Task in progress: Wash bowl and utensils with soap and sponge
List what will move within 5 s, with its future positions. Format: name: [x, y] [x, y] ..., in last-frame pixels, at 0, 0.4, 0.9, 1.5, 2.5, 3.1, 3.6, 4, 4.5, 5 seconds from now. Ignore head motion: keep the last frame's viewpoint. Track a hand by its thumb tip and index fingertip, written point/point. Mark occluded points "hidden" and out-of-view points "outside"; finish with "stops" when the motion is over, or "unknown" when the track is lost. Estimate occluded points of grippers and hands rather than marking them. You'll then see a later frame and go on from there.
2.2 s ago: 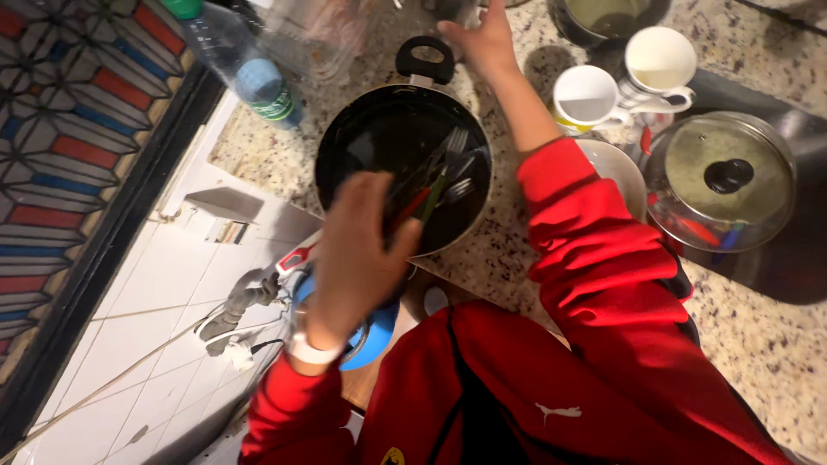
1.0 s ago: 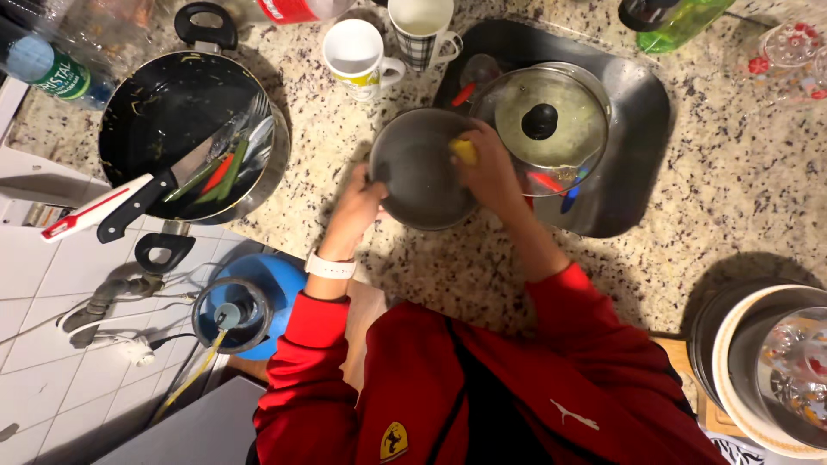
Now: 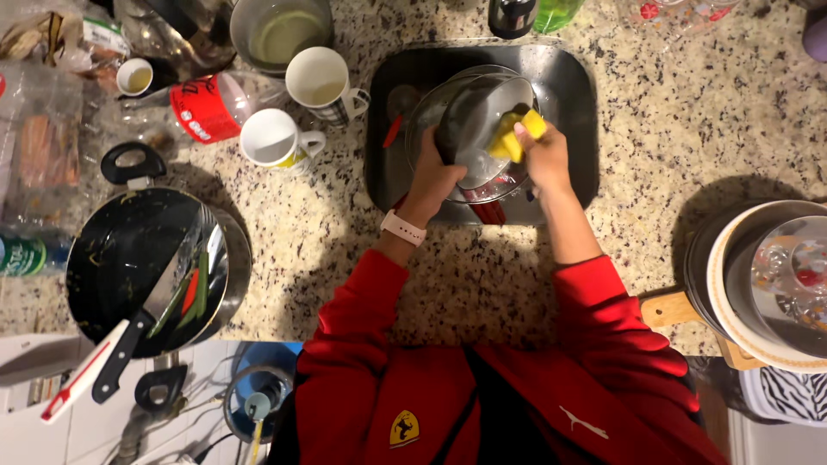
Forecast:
gray bowl: [483, 129] [505, 114] [493, 121] [492, 116] [492, 131] [415, 155] [351, 206] [338, 213] [330, 213] [332, 221]
yellow sponge: [517, 134] [470, 115] [494, 132] [456, 149] hidden [528, 125] [499, 137] [558, 117] [617, 119] [629, 109]
left hand: [463, 174]/[448, 127] [474, 165]/[463, 121] [463, 170]/[451, 126] [466, 170]/[455, 143] [463, 167]/[450, 114] [386, 187]/[366, 161] [314, 221]/[312, 221] [301, 230]/[308, 225] [297, 231]/[295, 220] [474, 193]/[463, 168]
right hand: [518, 123]/[524, 118] [464, 126]/[470, 101] [500, 129]/[501, 118] [463, 156]/[454, 147] [515, 112]/[511, 109] [506, 125]/[515, 134] [482, 143]/[487, 147] [563, 129]/[558, 105] [602, 130]/[652, 100] [618, 126]/[647, 100]

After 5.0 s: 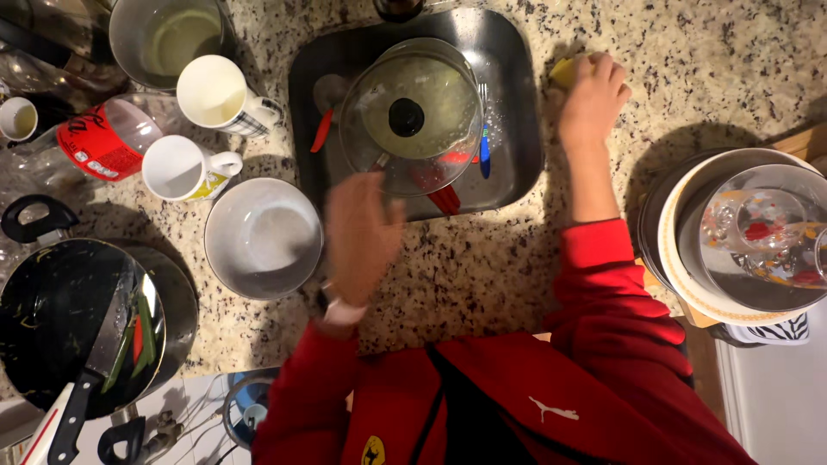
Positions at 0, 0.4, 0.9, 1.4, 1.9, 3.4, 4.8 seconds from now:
yellow sponge: [563, 72] [586, 91] stops
gold metal scouring pad: hidden hidden hidden hidden [500, 125] [421, 75] [429, 80]
glass lid with black knob: [407, 120] [407, 120] [416, 123] [417, 112] [413, 127] [417, 137] [417, 137]
left hand: [399, 200]/[383, 176] [442, 159]/[452, 126] [429, 133]/[411, 97] [421, 111]/[397, 91] [430, 125]/[409, 103] [412, 67]/[415, 64] [419, 67]/[415, 82]
right hand: [554, 94]/[579, 61] [481, 168]/[484, 156] [471, 150]/[474, 147] [477, 163]/[482, 153] [511, 104]/[515, 103] outside outside

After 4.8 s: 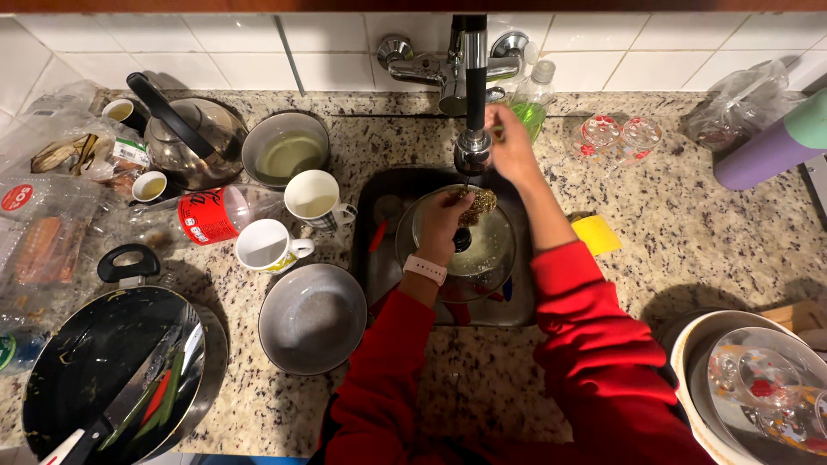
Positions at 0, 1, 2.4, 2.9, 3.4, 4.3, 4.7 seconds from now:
gray bowl: [313, 319] [313, 319] [313, 319] [313, 319] [313, 319] [328, 312] [324, 305]
gold metal scouring pad: [476, 204] [482, 205] [499, 220] [483, 213] [480, 206] [372, 262] [351, 278]
green dish soap bottle: [529, 110] [525, 129] [573, 181] [542, 147] [526, 129] stops
left hand: [470, 194]/[463, 204] [487, 199]/[467, 196] [500, 225]/[491, 210] [484, 223]/[478, 210] [477, 216]/[470, 207] [311, 302]/[296, 288] [286, 328]/[281, 331]
right hand: [483, 136]/[480, 118] [509, 144]/[532, 116] [557, 202]/[551, 172] [528, 143]/[564, 119] [526, 121]/[579, 100] [359, 258]/[368, 247] [339, 282]/[348, 271]

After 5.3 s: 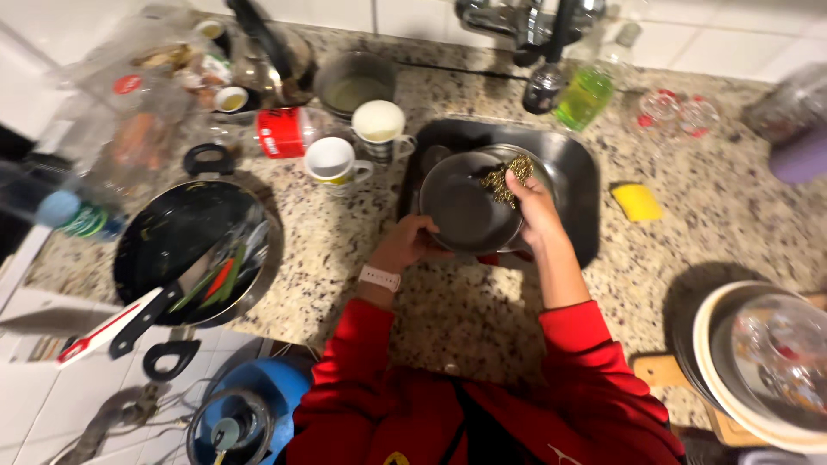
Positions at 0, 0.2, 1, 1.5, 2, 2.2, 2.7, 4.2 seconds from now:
gray bowl: [470, 203] [499, 198] [531, 187] [512, 178] [511, 177] [516, 181] [530, 188] [531, 183]
gold metal scouring pad: [508, 178] [536, 179] [489, 191] [492, 214] [491, 212] [496, 213] [498, 162] [497, 164]
left hand: [439, 231]/[447, 223] [475, 222]/[474, 221] [501, 208]/[494, 194] [489, 208]/[480, 182] [486, 211]/[475, 174] [493, 213]/[483, 177] [499, 221]/[488, 183] [489, 223]/[481, 182]
right hand: [504, 166]/[509, 174] [526, 189]/[540, 186] [486, 194]/[487, 185] [489, 215]/[484, 212] [490, 214]/[490, 210] [495, 205]/[494, 200] [496, 158]/[500, 161] [491, 179]/[499, 166]

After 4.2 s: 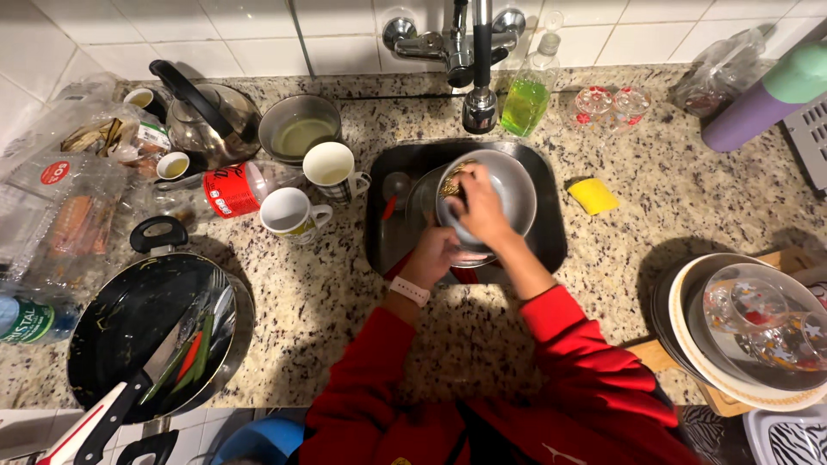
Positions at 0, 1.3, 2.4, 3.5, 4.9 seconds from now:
gray bowl: [488, 198] [463, 197] [482, 192] [475, 195] [454, 185]
gold metal scouring pad: [452, 185] [465, 227] [439, 193] [449, 180] [496, 195]
left hand: [456, 244]/[441, 203] [437, 233]/[421, 195] [455, 224]/[455, 210] [448, 235]/[431, 196] [440, 219]/[411, 190]
right hand: [449, 200]/[455, 186] [471, 239]/[466, 223] [438, 186]/[446, 189] [451, 192]/[452, 174] [469, 197]/[481, 200]

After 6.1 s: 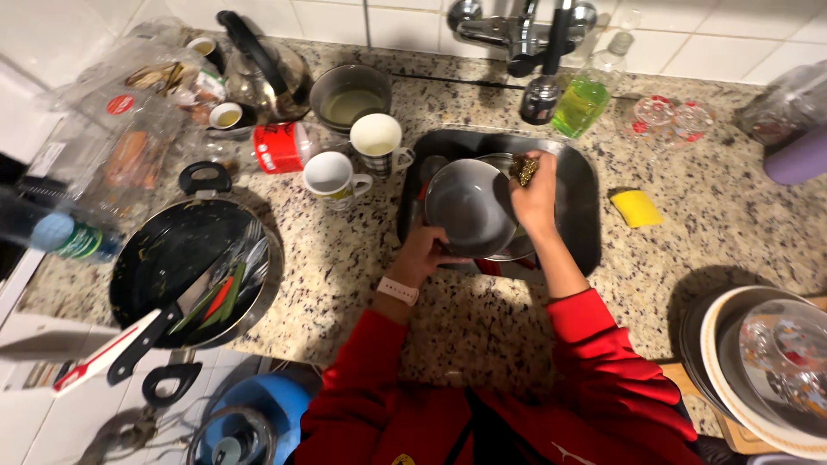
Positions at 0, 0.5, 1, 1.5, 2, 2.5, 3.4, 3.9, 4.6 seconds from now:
gray bowl: [470, 208] [383, 232] [397, 223] [493, 200] [513, 200] [507, 197] [523, 195] [516, 195] [493, 203]
yellow sponge: [636, 208] [636, 208] [636, 208] [627, 201] [591, 187] [502, 229] [478, 193] [497, 175] [516, 189]
gold metal scouring pad: [526, 169] [469, 190] [415, 210] [365, 229] stops
left hand: [451, 239]/[444, 213] [375, 278]/[358, 245] [386, 271]/[376, 240] [468, 221]/[453, 181] [481, 220]/[463, 177] [486, 229]/[459, 185] [499, 234]/[480, 195] [490, 234]/[468, 185] [473, 237]/[450, 192]
right hand: [516, 176]/[530, 153] [415, 202]/[424, 190] [430, 209]/[429, 199] [615, 208]/[643, 192] [589, 200]/[595, 186] [511, 218]/[510, 222] [475, 190]/[478, 185] [502, 183]/[496, 176] [516, 198]/[515, 200]

